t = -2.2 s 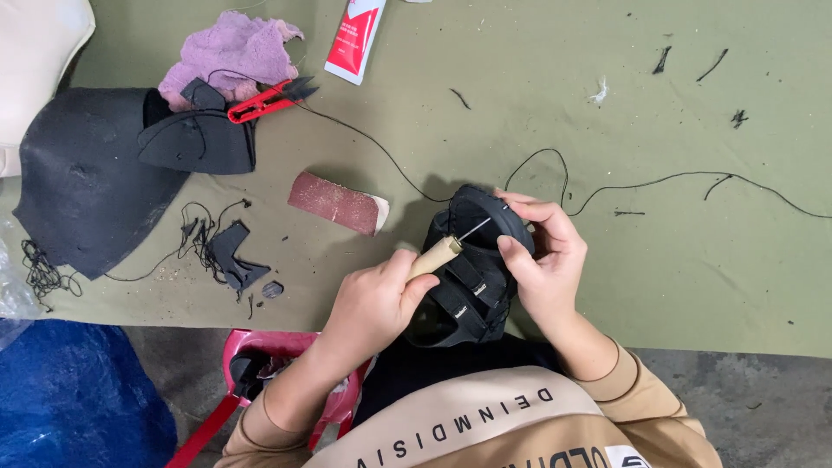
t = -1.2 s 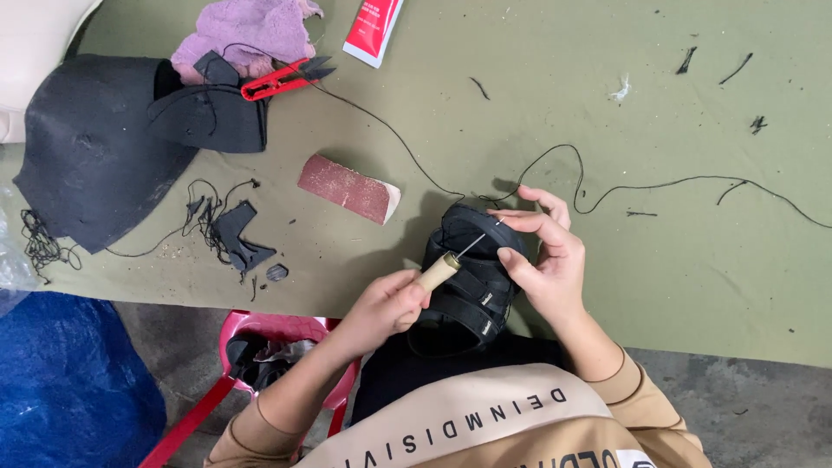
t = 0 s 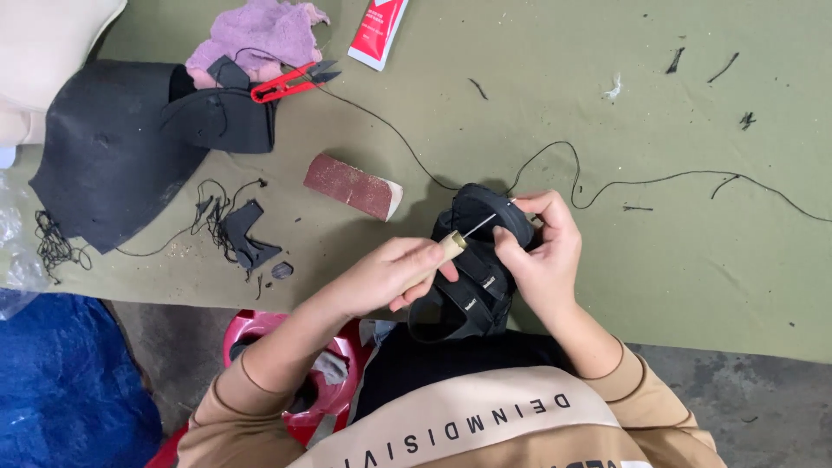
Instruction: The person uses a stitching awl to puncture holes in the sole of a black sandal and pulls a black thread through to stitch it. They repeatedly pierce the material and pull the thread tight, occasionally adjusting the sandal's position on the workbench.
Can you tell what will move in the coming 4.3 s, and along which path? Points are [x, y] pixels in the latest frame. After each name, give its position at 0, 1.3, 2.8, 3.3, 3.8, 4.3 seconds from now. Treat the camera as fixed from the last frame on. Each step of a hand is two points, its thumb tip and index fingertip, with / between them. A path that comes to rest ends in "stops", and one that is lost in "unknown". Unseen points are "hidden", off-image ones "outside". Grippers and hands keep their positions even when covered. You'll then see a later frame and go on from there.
black sandal: [471, 263] [471, 279] [468, 277] [468, 275] [467, 273] [478, 260]
wooden-handled stitching awl: [451, 246] [450, 278] stops
left hand: [437, 246]/[446, 280] [436, 292]/[433, 316] [426, 283]/[436, 315] [437, 296]/[428, 303] [440, 296]/[423, 300] [433, 294]/[432, 310]
right hand: [494, 229]/[514, 211] [491, 246]/[501, 227] [487, 244]/[537, 224] [487, 240]/[535, 223] [488, 239]/[536, 222] [502, 231]/[544, 214]

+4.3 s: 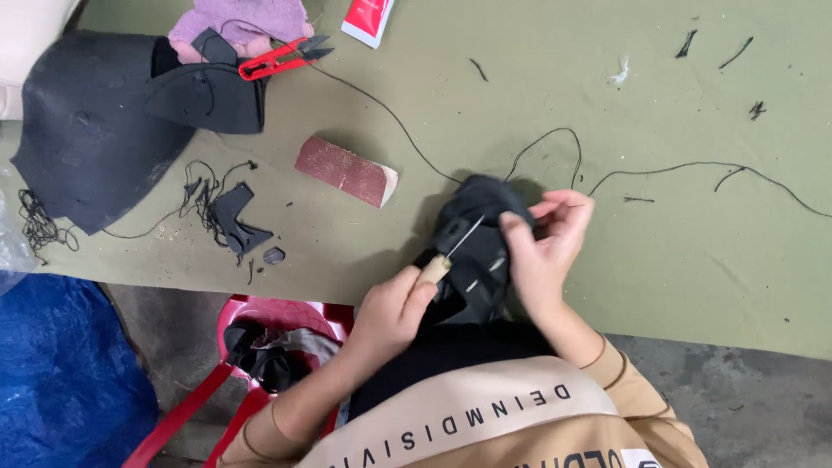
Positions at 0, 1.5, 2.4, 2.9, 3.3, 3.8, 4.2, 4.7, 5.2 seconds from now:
black sandal: [476, 250] [492, 247] [512, 228] stops
wooden-handled stitching awl: [441, 265] [433, 251] [413, 125] [455, 86] stops
long black thread: [549, 133] [566, 174] [576, 139] [576, 142] [578, 139] [582, 138] stops
left hand: [430, 283]/[428, 300] [424, 275]/[404, 273] [414, 164]/[399, 131] [397, 129]/[374, 75] [318, 127]/[301, 85] [470, 143]/[483, 116] [500, 165]/[492, 165] [533, 161]/[533, 145] [524, 149]/[514, 150]
right hand: [501, 220]/[546, 204] [538, 220]/[594, 206] [570, 179]/[587, 155] [561, 178]/[563, 173] [558, 184]/[562, 162] [559, 178]/[563, 167] [585, 160]/[586, 158] stops

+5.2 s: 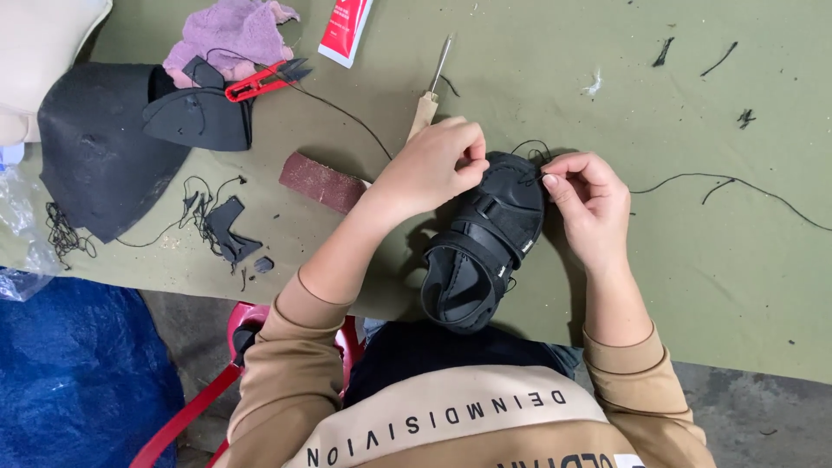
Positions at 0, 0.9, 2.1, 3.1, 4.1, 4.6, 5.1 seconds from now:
left hand: [483, 164]/[473, 166] [525, 179]/[528, 170] [464, 157]/[467, 160] [523, 186]/[527, 173] [507, 167]/[511, 156] [516, 160]/[504, 169] [519, 163]/[523, 156]
right hand: [546, 173]/[546, 173] [540, 168]/[544, 167] [539, 169]/[543, 170] [538, 168]/[542, 167] [534, 166]/[542, 166] [522, 176]/[536, 170] [536, 172]/[539, 171]

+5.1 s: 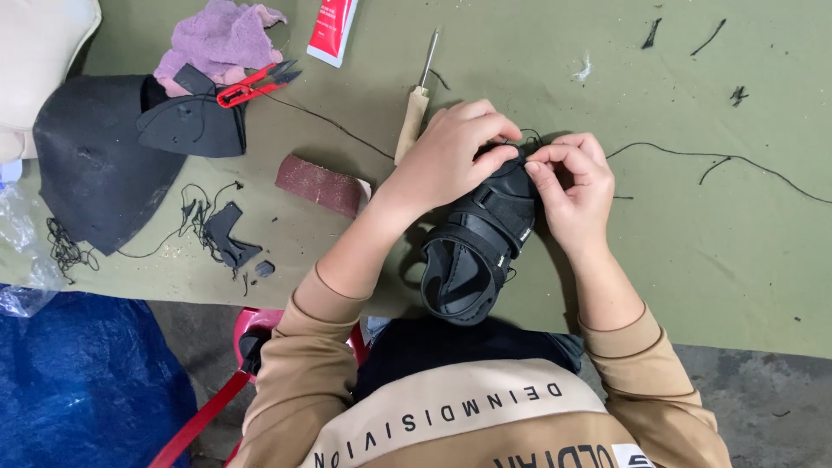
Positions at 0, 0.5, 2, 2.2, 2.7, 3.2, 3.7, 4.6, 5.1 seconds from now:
long black thread: [526, 148] [529, 151] [534, 157] [528, 150] [528, 151] [531, 152] [532, 151] [619, 158] [573, 194]
left hand: [512, 151]/[515, 144] [516, 166]/[511, 155] [520, 158]/[521, 160] [504, 128]/[508, 133] [516, 154]/[513, 155] [520, 161]/[517, 160] [522, 162]/[521, 163] [516, 222]/[510, 226] [574, 256]/[591, 188]
right hand: [530, 159]/[532, 158] [530, 160]/[534, 161] [520, 166]/[525, 163] [526, 161]/[531, 157] [530, 154]/[536, 151] [529, 160]/[530, 158] [521, 162]/[528, 157] [744, 168]/[766, 189] unknown

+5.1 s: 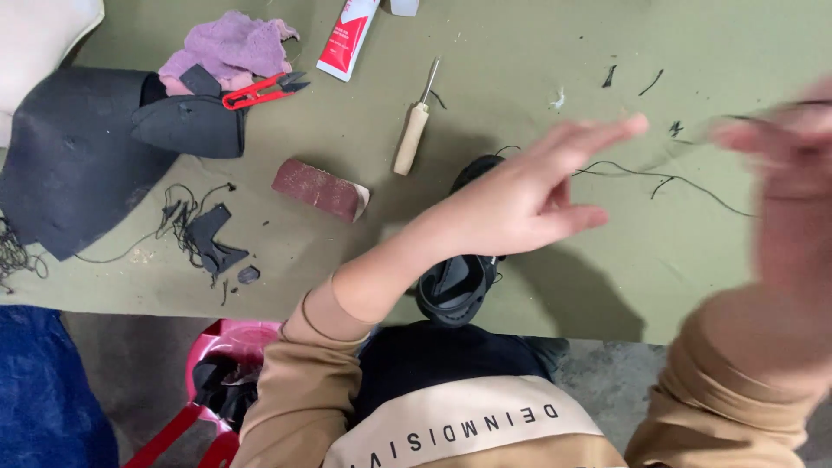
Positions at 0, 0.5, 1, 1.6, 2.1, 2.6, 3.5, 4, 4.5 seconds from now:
black sandal: [468, 250] [468, 250] [468, 250] [468, 250] [486, 222] [476, 258] [468, 264] [480, 267] [465, 258]
long black thread: [585, 164] [550, 191] [540, 183] [525, 160] [563, 151] [571, 192] hidden hidden [598, 226]
left hand: [591, 213]/[608, 150] [250, 246]/[291, 216] [51, 388]/[92, 371] [516, 251]/[479, 154] [564, 145]/[544, 62] [500, 183]/[530, 152] [481, 193]/[502, 201] [502, 195]/[524, 206] [489, 172]/[515, 190]

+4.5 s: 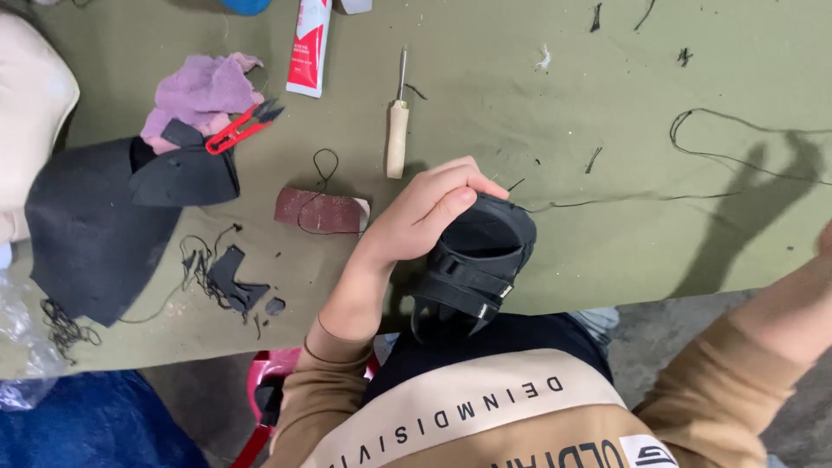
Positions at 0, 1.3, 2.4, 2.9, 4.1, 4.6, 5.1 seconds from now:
black sandal: [474, 266] [478, 263] [481, 275] [482, 264] [471, 234] stops
long black thread: [611, 200] [599, 182] [580, 219] [593, 201] [543, 159] [529, 162] [531, 146]
left hand: [472, 186]/[506, 195] [396, 244]/[414, 245] [378, 275]/[385, 298] [381, 259]/[389, 283] [237, 286]/[262, 281] [61, 289]/[94, 300] [299, 196]/[287, 170]
right hand: [804, 167]/[802, 114] [518, 244]/[518, 199] [511, 273]/[519, 232] [515, 244]/[522, 208] [667, 126]/[662, 140] unknown

